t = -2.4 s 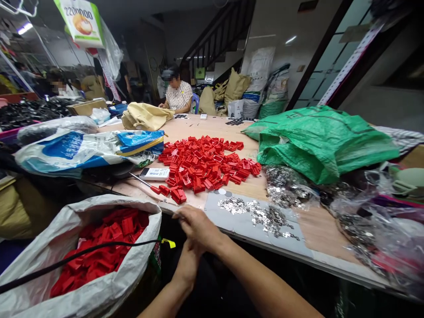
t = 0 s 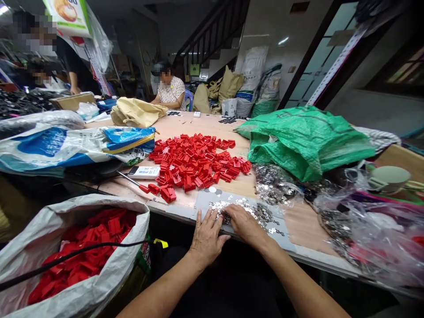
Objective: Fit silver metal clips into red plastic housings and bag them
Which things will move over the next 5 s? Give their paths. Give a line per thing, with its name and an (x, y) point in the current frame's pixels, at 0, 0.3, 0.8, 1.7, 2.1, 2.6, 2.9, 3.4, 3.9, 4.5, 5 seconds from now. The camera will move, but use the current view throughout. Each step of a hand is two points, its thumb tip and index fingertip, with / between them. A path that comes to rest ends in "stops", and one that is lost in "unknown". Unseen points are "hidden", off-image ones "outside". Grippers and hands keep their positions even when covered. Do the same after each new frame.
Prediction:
red plastic housing: hidden hidden hidden (188, 186) (189, 189) (209, 247) (214, 250) (217, 244) (220, 243) (223, 250) (223, 252)
small yellow-handled screwdriver: hidden hidden hidden hidden hidden (232, 251) (262, 228) (252, 221) (254, 232) (239, 246) (242, 248)
pile of silver metal clips: (244, 212) (232, 210) (228, 209) (245, 214) stops
left hand: (229, 236)/(224, 216) (228, 238)/(224, 216) (206, 241)/(208, 223) (193, 251)/(193, 238) (191, 247)/(193, 237) (212, 249)/(210, 240) (217, 251)/(213, 241) (221, 247)/(215, 232) (226, 249)/(221, 232) (219, 240)/(228, 238) (221, 243)/(230, 241)
right hand: (234, 217)/(222, 214) (242, 201)/(232, 196) (240, 205)/(232, 203) (200, 190)/(193, 183) (198, 195)/(196, 194) (224, 253)/(219, 250) (256, 227)/(254, 226) (248, 220)/(246, 219) (242, 231)/(241, 234) (233, 242)/(228, 245) (236, 246)/(228, 247)

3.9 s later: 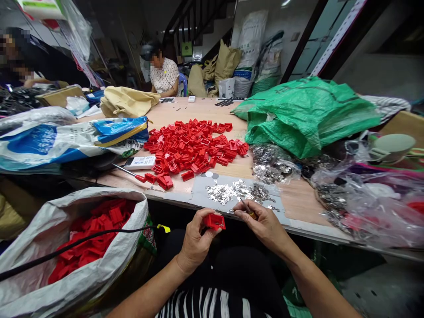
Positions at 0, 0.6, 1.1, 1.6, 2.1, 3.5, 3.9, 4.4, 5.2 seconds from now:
red plastic housing: (214, 222) (217, 228) (218, 230) (220, 234) (216, 232) (216, 231) (217, 235) (210, 222) (203, 214)
small yellow-handled screwdriver: (248, 209) (233, 223) (236, 224) (234, 225) (236, 225) (234, 224) (235, 226) (239, 213) (237, 197)
left hand: (220, 227)/(215, 212) (214, 219)/(223, 217) (216, 222)/(225, 220) (218, 224)/(226, 225) (214, 221)/(221, 215) (222, 236)/(225, 222) (223, 242)/(223, 228) (213, 228)/(210, 215) (198, 208)/(204, 213)
right hand: (237, 210)/(236, 212) (227, 220)/(223, 223) (230, 223)/(223, 225) (230, 226)/(226, 232) (227, 226)/(223, 230) (222, 226)/(225, 224) (224, 232)/(224, 228) (229, 214)/(227, 211) (233, 198)/(235, 199)

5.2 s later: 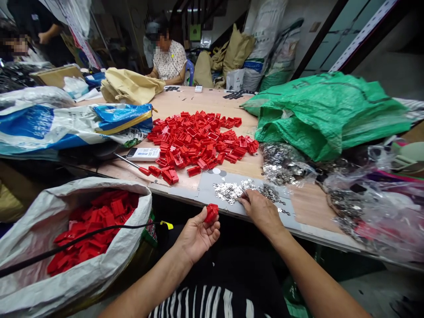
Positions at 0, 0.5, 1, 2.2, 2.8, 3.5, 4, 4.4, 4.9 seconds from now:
red plastic housing: (211, 214) (215, 216) (229, 222) (221, 221) (210, 200) (211, 200) (207, 204) (213, 215) (204, 216)
small yellow-handled screwdriver: (246, 198) (251, 197) (248, 217) (241, 218) (228, 207) (220, 205) (230, 207) (227, 216) (217, 212)
left hand: (206, 207)/(213, 213) (222, 223)/(216, 211) (232, 232)/(237, 213) (231, 233)/(228, 212) (215, 207)/(219, 193) (215, 205)/(220, 194) (216, 209)/(214, 199) (210, 208)/(211, 209) (197, 207)/(199, 211)
right hand: (242, 198)/(244, 199) (244, 198)/(244, 199) (234, 222)/(238, 220) (227, 222)/(234, 221) (225, 208)/(220, 205) (223, 206)/(218, 208) (228, 210)/(222, 205) (224, 221)/(215, 206) (212, 214)/(206, 213)

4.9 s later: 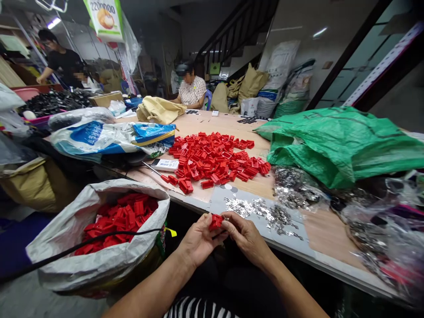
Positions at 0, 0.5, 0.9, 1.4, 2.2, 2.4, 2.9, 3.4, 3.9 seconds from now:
red plastic housing: (207, 185) (207, 185) (207, 184) (215, 224) (227, 234) (228, 230) (231, 227) (232, 232) (230, 231)
small yellow-handled screwdriver: (228, 219) (226, 219) (225, 219) (224, 220) (270, 215) (273, 214) (248, 232) (247, 236) (257, 232)
left hand: (210, 214)/(211, 217) (180, 209)/(192, 206) (186, 210)/(196, 209) (218, 228)/(215, 215) (229, 235)/(225, 228) (232, 233)/(227, 223) (237, 236)/(234, 220) (236, 240)/(236, 223) (234, 238)/(233, 222)
right hand: (223, 220)/(217, 220) (167, 201)/(164, 194) (211, 183)/(206, 181) (218, 224)/(218, 225) (265, 214)/(263, 214) (264, 214)/(264, 216) (243, 230)/(242, 231) (242, 233)/(237, 234) (244, 230)/(245, 233)

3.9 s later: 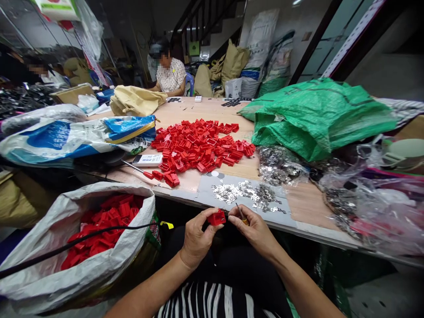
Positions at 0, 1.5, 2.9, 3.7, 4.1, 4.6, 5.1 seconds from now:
red plastic housing: (217, 218) (212, 224) (201, 204) (202, 198) (206, 200) (208, 202) (209, 203)
small yellow-handled screwdriver: (242, 215) (227, 220) (220, 204) (219, 204) (223, 202) (224, 208) (221, 210)
left hand: (220, 224)/(218, 209) (216, 230)/(213, 216) (202, 203)/(201, 191) (208, 204)/(206, 191) (213, 207)/(211, 191) stops
right hand: (229, 215)/(231, 217) (219, 224)/(223, 221) (210, 206)/(212, 212) (217, 206)/(212, 201) (216, 203)/(218, 203) (218, 209)/(215, 210) (219, 212)/(213, 211)

